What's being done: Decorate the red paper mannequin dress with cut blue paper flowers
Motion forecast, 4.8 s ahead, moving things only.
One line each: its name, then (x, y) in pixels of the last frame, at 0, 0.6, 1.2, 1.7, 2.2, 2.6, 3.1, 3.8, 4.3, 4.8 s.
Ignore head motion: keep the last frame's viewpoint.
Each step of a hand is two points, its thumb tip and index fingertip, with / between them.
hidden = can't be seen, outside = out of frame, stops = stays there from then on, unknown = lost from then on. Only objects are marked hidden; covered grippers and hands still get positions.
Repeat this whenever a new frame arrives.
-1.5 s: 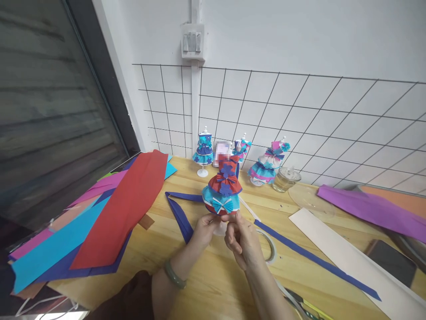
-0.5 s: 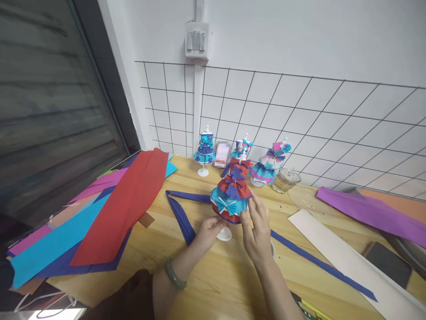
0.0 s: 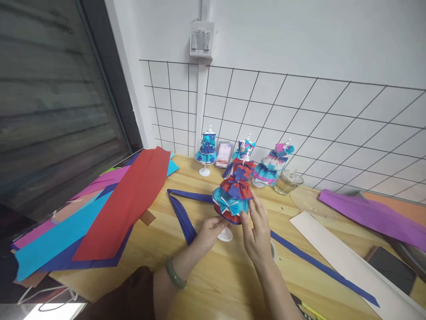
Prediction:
red paper dress on mini mannequin: (234, 195) (224, 189) (230, 191) (229, 192) (229, 192) (228, 191) (227, 191) (222, 187) (233, 194) (236, 196)
left hand: (228, 221)/(232, 225) (225, 217)/(229, 224) (229, 220)/(231, 228) (228, 220)/(229, 226) (227, 219)/(228, 225) (227, 219)/(228, 225) (227, 218)/(228, 225) (225, 218)/(230, 221) (230, 227)/(235, 233) (230, 231)/(234, 238)
right hand: (242, 213)/(247, 194) (255, 209)/(249, 198) (247, 207)/(240, 205) (247, 208)/(243, 207) (245, 209)/(239, 205) (245, 209)/(238, 206) (244, 211)/(240, 207) (244, 209)/(244, 208) (250, 212)/(253, 205) (255, 215)/(256, 208)

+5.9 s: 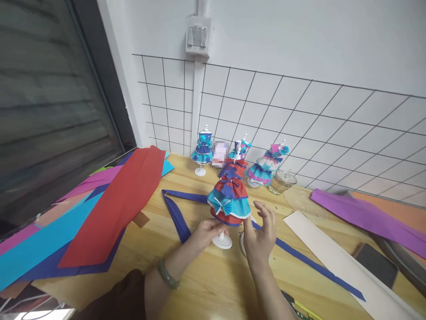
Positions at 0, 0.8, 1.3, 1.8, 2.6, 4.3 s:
red paper dress on mini mannequin: (230, 194) (226, 191) (232, 198) (240, 209) (237, 208) (295, 184)
left hand: (228, 225)/(227, 234) (224, 221)/(225, 225) (226, 223)/(227, 224) (229, 229)/(232, 228) (228, 228)/(228, 221) (218, 215)/(215, 218)
right hand: (248, 214)/(253, 204) (232, 215)/(234, 208) (272, 203)/(276, 197) (274, 170)/(267, 168) (273, 168)/(265, 167) (326, 160)/(318, 161)

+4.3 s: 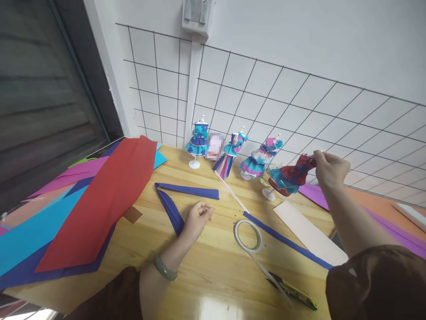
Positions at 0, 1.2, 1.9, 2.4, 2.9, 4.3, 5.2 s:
red paper dress on mini mannequin: (290, 177) (288, 177) (290, 179) (298, 181) stops
narrow pale pink paper strip: (232, 193) (232, 193) (232, 193) (232, 193) (233, 192) (222, 229) (221, 231)
left hand: (215, 208)/(211, 211) (211, 205)/(213, 214) (214, 213)/(213, 207) (214, 209)/(214, 207) (215, 210)/(214, 207) (228, 223)/(224, 225) (227, 224)/(223, 225)
right hand: (317, 154)/(309, 156) (311, 154)/(314, 152) (309, 156)/(314, 151) (272, 178)/(271, 174) (239, 198)/(239, 193) (227, 245)/(229, 237) (226, 241)/(227, 246)

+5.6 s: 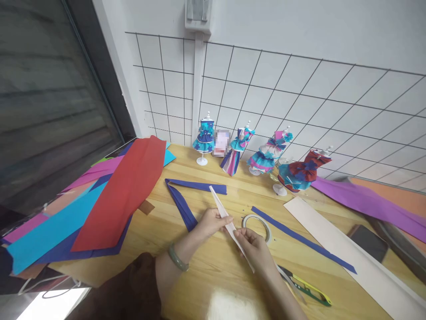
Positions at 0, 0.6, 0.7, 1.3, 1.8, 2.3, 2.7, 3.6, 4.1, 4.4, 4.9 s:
narrow pale pink paper strip: (231, 228) (234, 229) (235, 229) (237, 231) (237, 238) (239, 248) (240, 247) (224, 224) (229, 222) (225, 220) (231, 232)
left hand: (235, 219)/(233, 219) (231, 216)/(232, 210) (231, 214)/(232, 213) (233, 214)/(233, 219) (236, 218)/(235, 222) (235, 215)/(232, 221) (226, 203)/(227, 213) (216, 197)/(214, 201) (234, 218)/(232, 221) (227, 208)/(224, 212) (239, 229)/(234, 231)
right hand: (234, 231)/(235, 239) (240, 230)/(240, 241) (240, 230)/(241, 242) (237, 234)/(236, 241) (237, 231)/(234, 237) (234, 232)/(232, 237) (236, 232)/(234, 242) (233, 238)/(235, 254) (235, 236)/(235, 251) (230, 242)/(232, 250) (236, 246)/(228, 240)

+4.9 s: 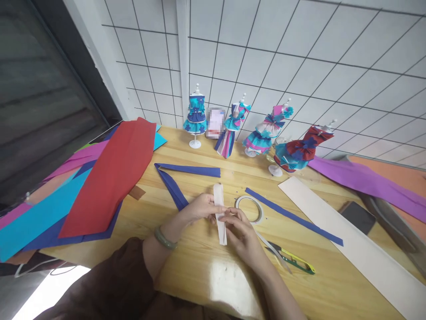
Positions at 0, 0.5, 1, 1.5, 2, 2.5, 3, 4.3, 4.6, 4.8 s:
narrow pale pink paper strip: (220, 214) (221, 215) (222, 209) (225, 213) (224, 211) (224, 208) (223, 206) (224, 211) (226, 209) (226, 208)
right hand: (227, 227)/(219, 222) (226, 229)/(219, 225) (228, 230)/(222, 230) (228, 222)/(227, 228) (230, 220)/(229, 228) (230, 220)/(229, 227) (228, 219)/(229, 225) (226, 223)/(230, 208) stops

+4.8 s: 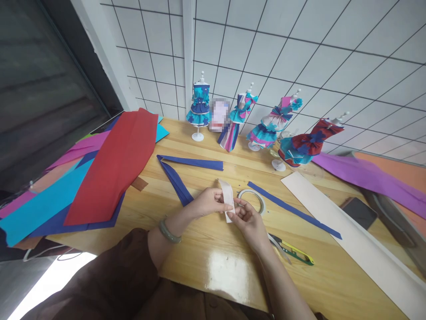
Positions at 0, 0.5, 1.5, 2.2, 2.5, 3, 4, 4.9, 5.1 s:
narrow pale pink paper strip: (228, 201) (227, 201) (226, 203) (227, 205) (227, 205) (226, 207) (228, 199) (234, 223) (230, 221)
left hand: (236, 209)/(235, 204) (234, 208)/(232, 206) (233, 203)/(231, 203) (234, 203)/(234, 201) (234, 204)/(232, 203) (235, 203)/(232, 203) (234, 207)/(231, 207) (239, 206)/(238, 217) (242, 215)/(239, 220)
right hand: (229, 213)/(233, 200) (231, 211)/(233, 200) (226, 216)/(229, 202) (229, 213)/(233, 198) (230, 211)/(234, 197) (230, 215)/(227, 204) (234, 214)/(229, 210) (245, 205)/(244, 203) (243, 205)/(243, 204)

